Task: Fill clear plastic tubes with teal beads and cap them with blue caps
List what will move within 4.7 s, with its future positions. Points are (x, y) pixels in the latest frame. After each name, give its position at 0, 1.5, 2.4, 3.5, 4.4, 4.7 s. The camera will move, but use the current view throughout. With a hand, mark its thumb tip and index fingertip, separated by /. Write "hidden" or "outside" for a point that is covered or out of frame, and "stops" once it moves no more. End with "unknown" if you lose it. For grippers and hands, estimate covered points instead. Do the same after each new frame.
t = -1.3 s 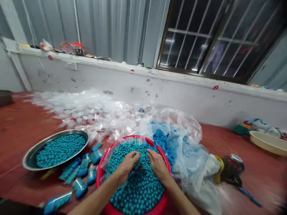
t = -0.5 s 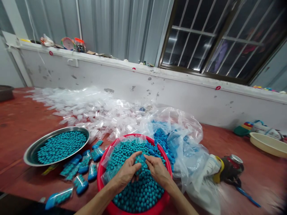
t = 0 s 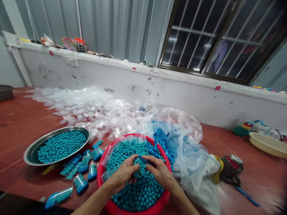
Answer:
clear plastic tube: (137, 168) (140, 170) hidden (46, 186) stops
blue cap: (141, 159) (140, 161) hidden (38, 186) stops
clear plastic tube: hidden hidden (122, 177) (134, 162) (140, 176) (133, 161)
left hand: (142, 164)/(143, 156) (143, 168)/(144, 154) (94, 150)/(91, 139) (133, 153)/(133, 155) (142, 161)/(142, 162) (133, 177)/(136, 166)
right hand: (147, 164)/(140, 157) (134, 191)/(141, 150) (129, 181)/(128, 163) (137, 169)/(134, 170) (140, 170)/(138, 172) (152, 168)/(149, 167)

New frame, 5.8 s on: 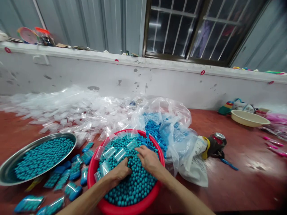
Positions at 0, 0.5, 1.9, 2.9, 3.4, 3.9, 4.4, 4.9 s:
clear plastic tube: hidden hidden (130, 164) (127, 169) (128, 171) (129, 173) (128, 174) (122, 174)
blue cap: hidden hidden hidden (130, 160) (132, 163) (129, 162) (127, 163) (123, 162)
left hand: (133, 173)/(138, 159) (125, 173)/(126, 158) (135, 162)/(133, 161) (132, 162)/(131, 156) (134, 163)/(134, 160) (134, 164)/(135, 160) (132, 163)/(131, 161) (127, 165)/(127, 159)
right hand: (138, 154)/(134, 150) (150, 150)/(147, 151) (140, 153)/(138, 152) (133, 162)/(124, 161) (136, 161)/(136, 152) (125, 184)/(128, 156) (123, 185)/(124, 161) (120, 187)/(122, 157)

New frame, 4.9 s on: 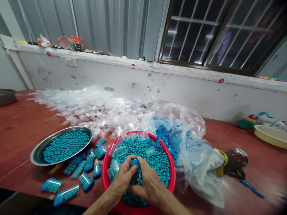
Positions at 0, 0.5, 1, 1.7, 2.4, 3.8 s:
clear plastic tube: hidden (132, 161) (134, 161) (138, 160) (140, 167) (135, 168)
left hand: (140, 165)/(139, 160) (101, 158)/(101, 149) (140, 163)/(136, 159) (144, 160)/(142, 158) (144, 163)/(143, 160) (140, 166)/(140, 161)
right hand: (131, 186)/(134, 157) (143, 160)/(146, 147) (146, 174)/(144, 157) (145, 164)/(137, 152) (150, 154)/(144, 151) (145, 161)/(142, 157)

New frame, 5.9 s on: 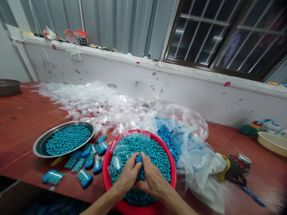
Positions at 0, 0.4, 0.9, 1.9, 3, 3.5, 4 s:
clear plastic tube: (140, 171) (141, 170) hidden hidden (57, 187) stops
blue cap: (139, 158) (139, 161) (95, 149) hidden (66, 176) stops
left hand: (142, 162)/(144, 156) (143, 163)/(145, 161) (97, 150)/(96, 142) (128, 159)/(130, 155) (136, 166)/(138, 164) (143, 159)/(142, 161) (140, 161)/(139, 163)
right hand: (136, 184)/(140, 154) (134, 180)/(139, 156) (145, 168)/(143, 161) (133, 170)/(133, 158) (145, 165)/(141, 156) (148, 161)/(143, 157) (145, 155)/(144, 148)

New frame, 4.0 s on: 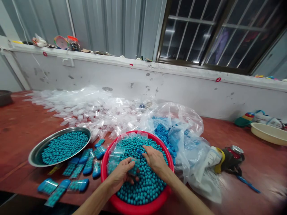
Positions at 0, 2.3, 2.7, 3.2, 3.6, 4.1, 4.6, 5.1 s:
clear plastic tube: (133, 168) hidden (138, 168) (134, 173) (134, 172) (142, 172) (143, 179) (98, 171)
blue cap: hidden hidden (143, 162) (135, 164) (137, 164) (141, 162) (143, 168) (104, 164)
left hand: (137, 161)/(137, 163) (141, 164)/(143, 163) (146, 166)/(144, 167) (136, 166)/(137, 160) (134, 162)/(136, 159) (141, 168)/(143, 156) (147, 172)/(148, 168) (104, 166)/(105, 159)
right hand: (143, 155)/(141, 148) (142, 168)/(137, 159) (148, 164)/(141, 158) (138, 165)/(131, 167) (140, 162)/(139, 153) (136, 186)/(140, 155) (137, 190)/(142, 162) (119, 182)/(122, 157)

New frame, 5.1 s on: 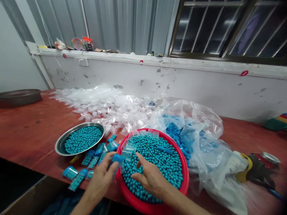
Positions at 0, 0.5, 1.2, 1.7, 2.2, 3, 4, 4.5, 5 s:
clear plastic tube: (112, 164) (78, 168) stops
blue cap: (117, 158) (85, 169) stops
clear plastic tube: (127, 155) (135, 161) (147, 162) (155, 162) (152, 160) (151, 162) (152, 166) (152, 167) (152, 171)
blue cap: (165, 150) (165, 150) (165, 150) (165, 150) (155, 148) (155, 153) (155, 159) (152, 157) hidden
left hand: (118, 161)/(118, 154) (128, 166)/(136, 158) (150, 166)/(152, 164) (156, 165)/(154, 161) (153, 160)/(153, 158) (155, 158)/(154, 158) (155, 163)/(156, 157) (154, 160)/(153, 152) (155, 163)/(157, 157)
right hand: (132, 178)/(135, 154) (138, 165)/(133, 166) (164, 166)/(162, 158) (168, 155)/(168, 155) (155, 147)/(151, 144) (157, 154)/(151, 154) (159, 161)/(158, 147) (148, 178)/(151, 150) (145, 181)/(148, 151)

